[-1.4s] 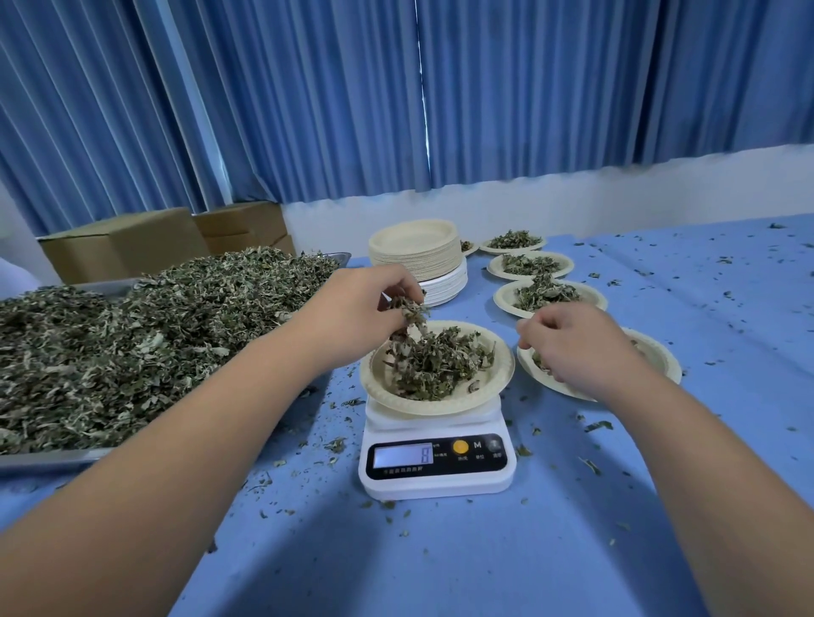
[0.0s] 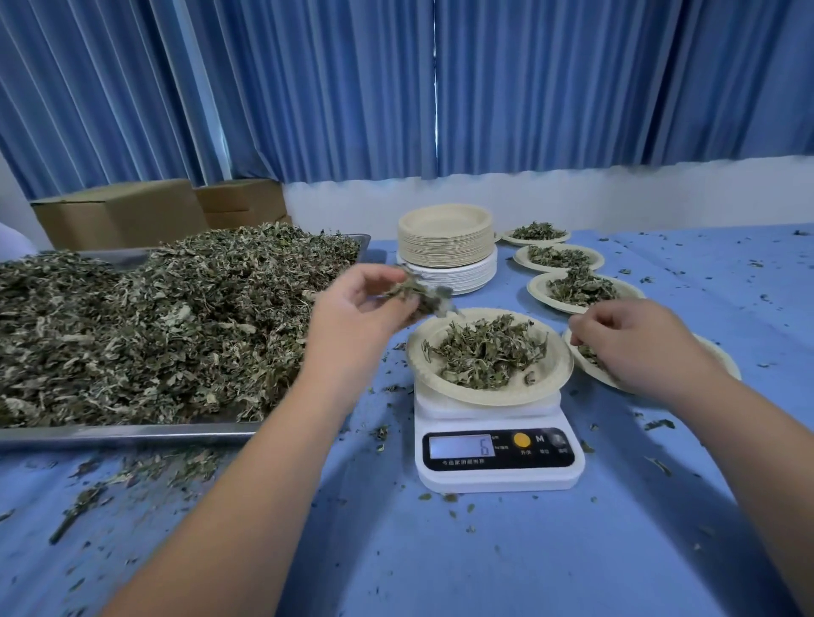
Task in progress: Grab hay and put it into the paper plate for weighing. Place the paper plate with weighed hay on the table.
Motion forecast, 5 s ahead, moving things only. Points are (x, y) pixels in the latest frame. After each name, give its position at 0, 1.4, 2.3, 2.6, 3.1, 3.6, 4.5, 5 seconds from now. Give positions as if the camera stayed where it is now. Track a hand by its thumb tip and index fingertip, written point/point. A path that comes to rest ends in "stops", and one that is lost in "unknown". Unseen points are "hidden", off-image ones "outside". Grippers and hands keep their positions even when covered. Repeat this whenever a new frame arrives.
beige paper plate: (488, 356) (488, 356) (488, 356) (490, 357) (472, 328) (435, 226) (407, 170) (411, 236)
pinch of dried hay: (421, 294) (276, 316) hidden hidden hidden hidden hidden hidden
left hand: (410, 301)/(404, 282) (275, 305)/(281, 289) (374, 312)/(390, 308) (414, 328)/(408, 332) (392, 321)/(406, 305) (374, 221)/(385, 207) (351, 151)/(355, 151) (354, 185)/(355, 186)
right hand: (575, 316)/(578, 348) (577, 319)/(580, 349) (577, 317)/(586, 345) (558, 329)/(570, 370) (555, 316)/(544, 334) (495, 207)/(494, 212) (440, 165)/(436, 159) (435, 227)/(429, 223)

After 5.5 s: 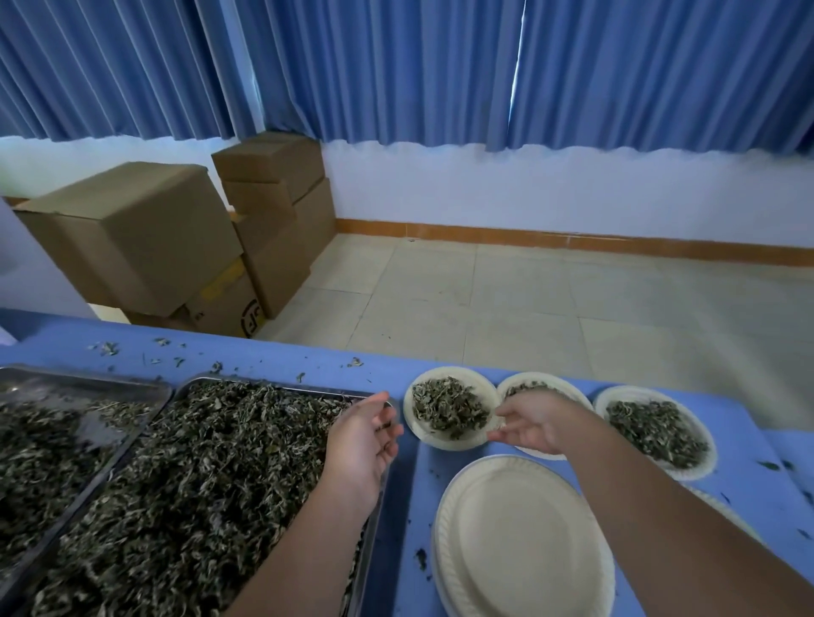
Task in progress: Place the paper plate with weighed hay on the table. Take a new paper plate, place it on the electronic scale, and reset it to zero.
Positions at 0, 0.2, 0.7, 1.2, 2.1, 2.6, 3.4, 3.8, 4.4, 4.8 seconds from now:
beige paper plate: (452, 407) (434, 409) stops
beige paper plate: (524, 545) (524, 545) (524, 545) (524, 545) (524, 545) (510, 553) (504, 581) outside outside outside
left hand: (385, 402)/(391, 397) (385, 417)/(392, 409) (439, 585)/(463, 579) outside outside outside outside outside outside outside
right hand: (496, 416)/(495, 413) (537, 406)/(536, 409) (544, 498)/(538, 509) outside outside/(524, 616) outside outside outside outside outside

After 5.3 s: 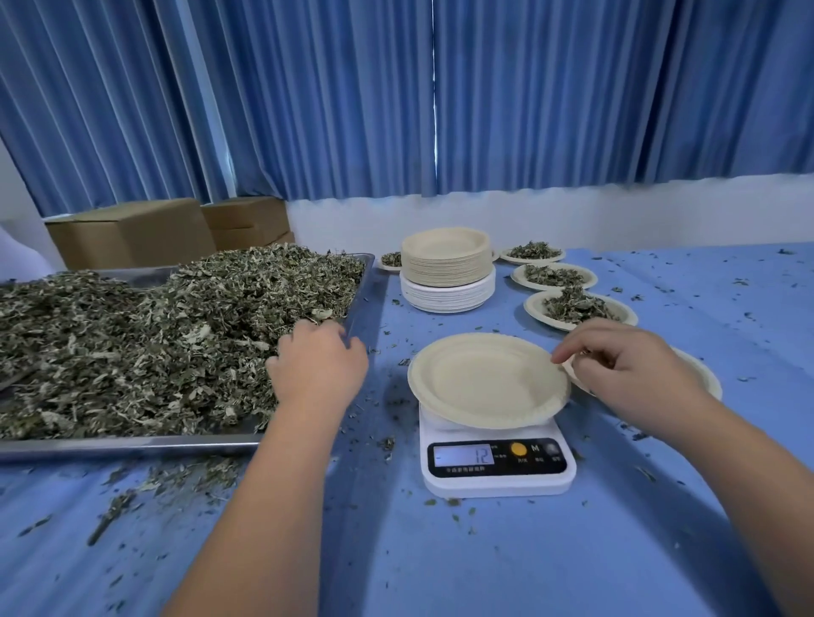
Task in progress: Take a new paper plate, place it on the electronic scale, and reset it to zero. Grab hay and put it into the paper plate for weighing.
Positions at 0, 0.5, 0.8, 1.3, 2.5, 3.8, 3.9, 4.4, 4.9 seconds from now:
handful of dried hay: hidden hidden hidden hidden (382, 292) (485, 379) stops
left hand: (350, 335)/(341, 333) (346, 354)/(315, 384) (356, 373)/(308, 382) (360, 390)/(313, 401) (396, 254)/(391, 295) (336, 359)/(318, 375) (337, 356)/(309, 396) (343, 405)/(306, 440) (322, 384)/(301, 369)
right hand: (576, 360)/(555, 370) (582, 359)/(563, 368) (581, 357)/(563, 366) (582, 363)/(562, 371) (591, 351)/(568, 345) (593, 350)/(567, 347) (594, 351)/(570, 351) (592, 357)/(573, 363) (594, 357)/(572, 363)

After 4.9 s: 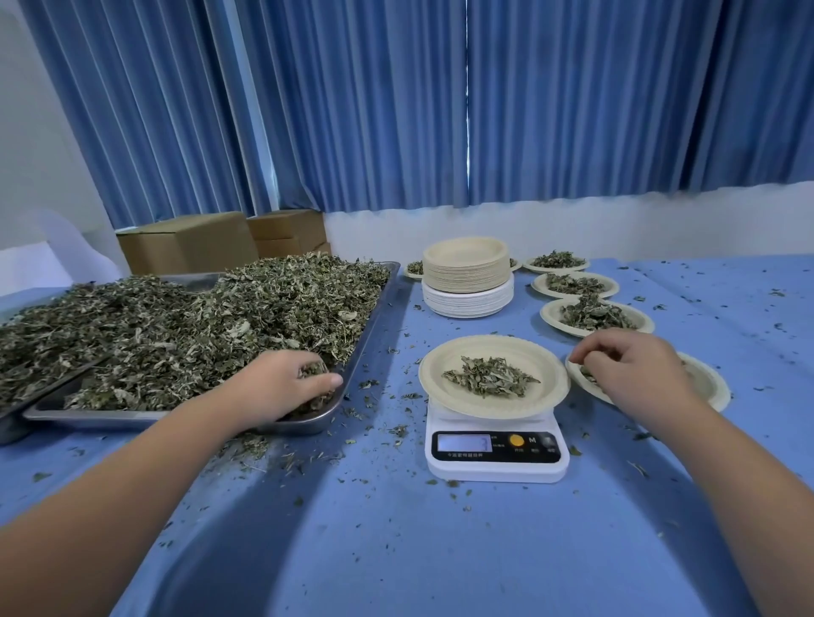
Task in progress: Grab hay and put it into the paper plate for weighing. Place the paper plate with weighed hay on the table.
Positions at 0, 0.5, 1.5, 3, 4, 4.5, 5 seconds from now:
beige paper plate: (493, 375) (493, 375) (493, 375) (494, 380) (545, 273) (603, 208) (638, 243)
handful of dried hay: (313, 384) (315, 341) (493, 361) (488, 366) (541, 256) (603, 193) (639, 233)
left hand: (342, 375)/(325, 363) (338, 330)/(314, 311) (508, 282)/(498, 293) (430, 340)/(418, 331) (494, 260)/(512, 244) (557, 188)/(569, 191) (572, 203)/(576, 203)
right hand: (595, 359)/(571, 363) (594, 356)/(565, 352) (594, 352)/(571, 357) (567, 352)/(565, 350) (592, 264)/(578, 260) (651, 209)/(656, 205) (662, 253)/(662, 248)

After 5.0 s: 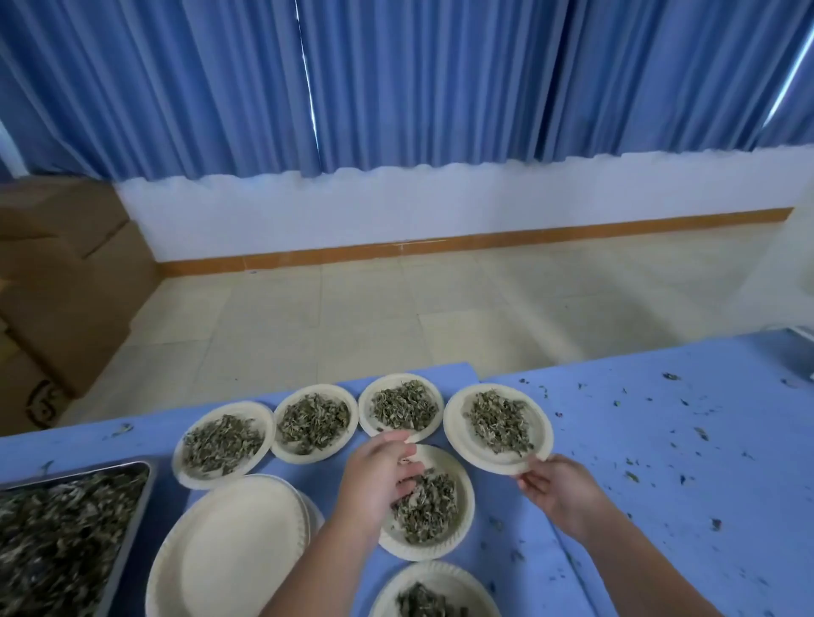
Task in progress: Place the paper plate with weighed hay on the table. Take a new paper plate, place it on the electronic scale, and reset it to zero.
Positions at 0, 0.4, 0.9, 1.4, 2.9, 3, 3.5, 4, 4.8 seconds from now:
beige paper plate: (497, 427) (491, 405) stops
beige paper plate: (229, 556) (229, 556) (229, 556) (229, 556) (229, 556) (229, 556) (209, 576) outside outside
handful of dried hay: (499, 421) (491, 400) stops
left hand: (406, 448)/(412, 437) (403, 434)/(414, 427) (395, 468)/(407, 457) (242, 613)/(265, 600) outside outside outside outside outside
right hand: (525, 465)/(525, 463) (504, 438)/(502, 434) (510, 469)/(509, 469) (419, 514)/(411, 521) outside outside/(213, 611) outside outside outside

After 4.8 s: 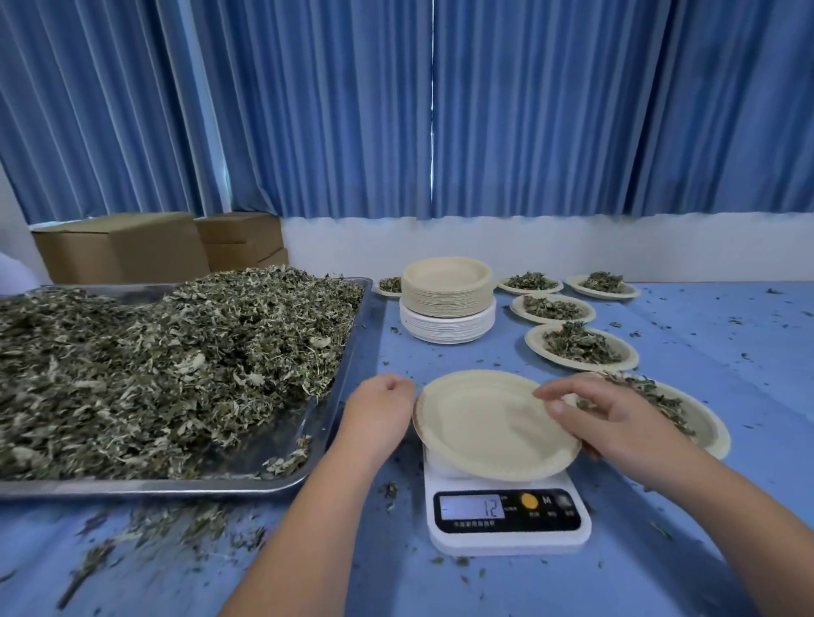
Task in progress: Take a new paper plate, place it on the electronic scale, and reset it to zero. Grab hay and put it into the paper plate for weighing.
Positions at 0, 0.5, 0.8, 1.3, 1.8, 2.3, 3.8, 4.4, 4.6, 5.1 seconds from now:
handful of dried hay: hidden hidden hidden (294, 386) (278, 441) (292, 440) (488, 422) stops
left hand: (407, 380)/(410, 400) (345, 350)/(359, 360) (309, 341)/(304, 319) (278, 404)/(302, 367) (329, 408)/(318, 421) (339, 439)/(313, 450) (512, 375)/(492, 342) (341, 382)/(311, 418) (336, 380)/(316, 391) (352, 411)/(335, 401)
right hand: (546, 399)/(532, 397) (570, 377)/(566, 374) (565, 376)/(560, 376) (561, 376)/(556, 377) (577, 373)/(568, 379) (585, 381)/(572, 390) (581, 379)/(569, 390) (575, 381)/(564, 394) stops

